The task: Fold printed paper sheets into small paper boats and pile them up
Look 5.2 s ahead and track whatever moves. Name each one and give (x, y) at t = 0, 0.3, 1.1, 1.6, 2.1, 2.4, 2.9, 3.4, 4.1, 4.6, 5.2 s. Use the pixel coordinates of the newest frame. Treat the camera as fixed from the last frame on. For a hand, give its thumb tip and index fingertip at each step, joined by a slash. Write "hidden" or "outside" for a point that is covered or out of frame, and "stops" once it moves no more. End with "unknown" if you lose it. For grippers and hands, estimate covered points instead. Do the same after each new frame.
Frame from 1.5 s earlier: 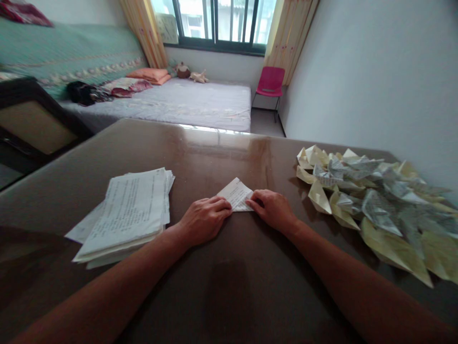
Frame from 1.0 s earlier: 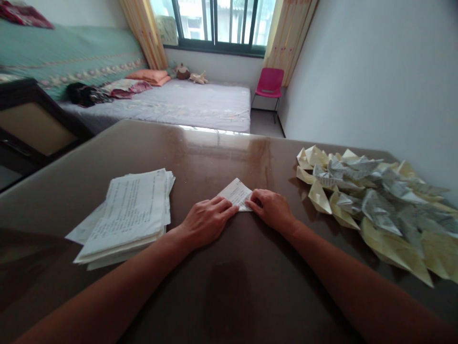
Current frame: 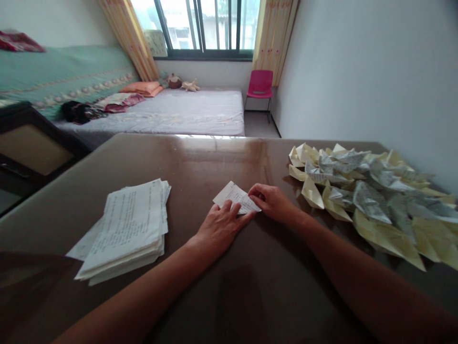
folded white printed paper: (235, 199) (234, 199) (238, 206) (241, 215) (231, 210) (229, 209) stops
left hand: (240, 223)/(255, 213) (221, 216)/(233, 207) (224, 223)/(238, 208) (240, 236)/(239, 235) (238, 232)/(236, 233) (231, 224)/(221, 231) (228, 221)/(217, 229) (230, 220)/(217, 223) (233, 238)/(241, 219) (220, 237)/(234, 233) (217, 209)/(231, 200)
right hand: (251, 198)/(249, 199) (245, 218)/(240, 210) (254, 201)/(247, 202) (246, 212)/(240, 214) (249, 218)/(240, 219) (244, 221)/(241, 219) (238, 218)/(242, 217) (238, 218)/(244, 217) (243, 216)/(244, 215) (246, 215)/(240, 214) (238, 225)/(234, 222)

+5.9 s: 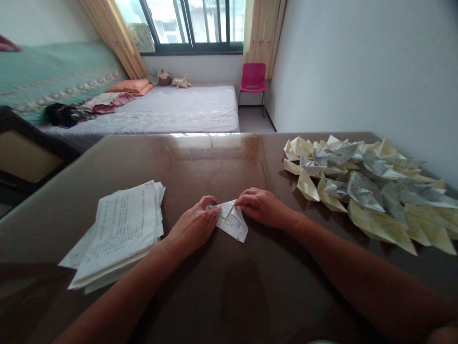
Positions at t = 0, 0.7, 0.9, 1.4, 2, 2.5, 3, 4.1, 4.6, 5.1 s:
folded white printed paper: (230, 219) (231, 210) stops
left hand: (219, 217)/(224, 211) (215, 221)/(220, 220) (222, 226)/(221, 220) (219, 224)/(228, 213) (222, 226)/(228, 219) (219, 225)/(225, 217) (226, 224)/(226, 212) (219, 220)/(223, 219) (223, 216)/(222, 218) (217, 209)/(218, 206)
right hand: (242, 208)/(235, 208) (245, 213)/(235, 215) (241, 221)/(236, 216) (239, 218)/(236, 213) (244, 222)/(243, 219) (253, 221)/(241, 217) (250, 213)/(236, 211) (241, 223)/(237, 205) (239, 211)/(238, 211) (240, 202)/(245, 201)

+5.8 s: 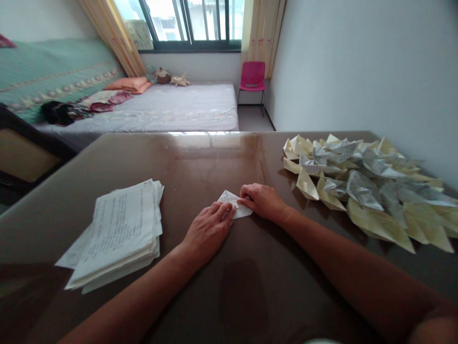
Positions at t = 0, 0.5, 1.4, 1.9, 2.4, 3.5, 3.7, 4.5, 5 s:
left hand: (232, 222)/(237, 210) (229, 222)/(236, 212) (209, 217)/(210, 222) (214, 215)/(210, 220) (222, 208)/(225, 188) (220, 214)/(223, 214) (215, 204)/(219, 203) (214, 202)/(217, 201) (216, 206)/(224, 197)
right hand: (240, 200)/(244, 199) (241, 217)/(235, 210) (236, 207)/(242, 198) (240, 208)/(246, 201) (239, 199)/(236, 199) (245, 208)/(243, 210) (247, 200)/(245, 203) (247, 198)/(248, 198) (247, 198)/(247, 199)

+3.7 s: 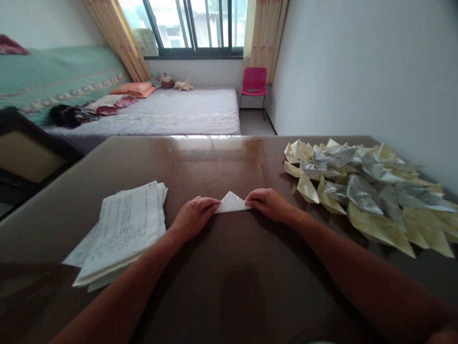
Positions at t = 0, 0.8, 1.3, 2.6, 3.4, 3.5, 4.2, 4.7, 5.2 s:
left hand: (217, 206)/(221, 205) (216, 204)/(219, 203) (218, 207)/(226, 199) (224, 213)/(228, 209) (231, 216)/(236, 209) (229, 217)/(234, 210) (232, 213)/(236, 206) (225, 203)/(228, 192) (231, 209)/(230, 196)
right hand: (248, 203)/(247, 205) (248, 200)/(249, 201) (248, 200)/(248, 201) (249, 205)/(252, 199) (243, 208)/(242, 204) (244, 210)/(244, 195) (244, 208)/(240, 209) (240, 201)/(244, 201) (241, 203)/(241, 203)

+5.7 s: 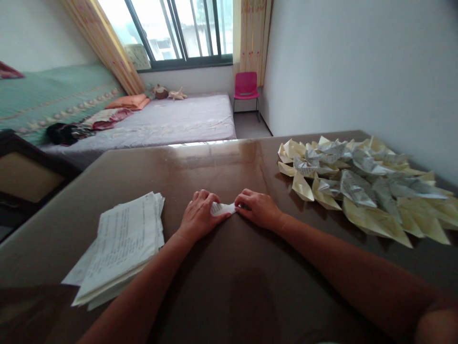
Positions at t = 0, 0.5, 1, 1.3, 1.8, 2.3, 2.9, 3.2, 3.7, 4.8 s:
folded white printed paper: (222, 209) (221, 217) (220, 226) (222, 228) (224, 203) (230, 207) (237, 217) (237, 213) stops
left hand: (228, 214)/(219, 205) (227, 215)/(224, 204) (227, 220)/(216, 215) (227, 220)/(221, 213) (223, 208)/(221, 197) (229, 223)/(232, 223) (219, 224)/(230, 226) (231, 225)/(245, 214) (230, 221)/(240, 205) (230, 221)/(238, 206)
right hand: (238, 208)/(237, 208) (236, 210)/(236, 207) (235, 210)/(234, 208) (235, 212)/(234, 210) (239, 205)/(241, 208) (235, 218)/(233, 217) (249, 203)/(243, 199) (242, 198)/(243, 198) (248, 194)/(247, 193) (244, 201)/(241, 200)

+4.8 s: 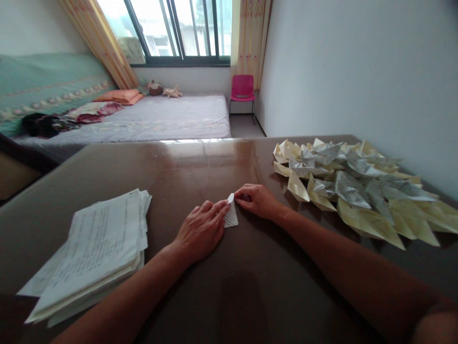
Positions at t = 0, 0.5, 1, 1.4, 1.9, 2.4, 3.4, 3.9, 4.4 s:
folded white printed paper: (230, 213) (230, 213) (231, 211) (230, 211) (225, 211) (223, 205) (220, 210) (219, 212) (221, 203)
left hand: (223, 222)/(231, 206) (223, 222)/(232, 206) (229, 228)/(234, 209) (228, 227)/(229, 210) (216, 222)/(223, 211) (222, 219)/(225, 208) (216, 208)/(217, 209) stops
right hand: (238, 201)/(234, 199) (236, 202)/(231, 204) (243, 192)/(231, 190) (243, 202)/(233, 201) (238, 211)/(229, 202) (230, 210)/(228, 203) (233, 198)/(232, 210) (232, 209)/(230, 211) (236, 205)/(240, 208)

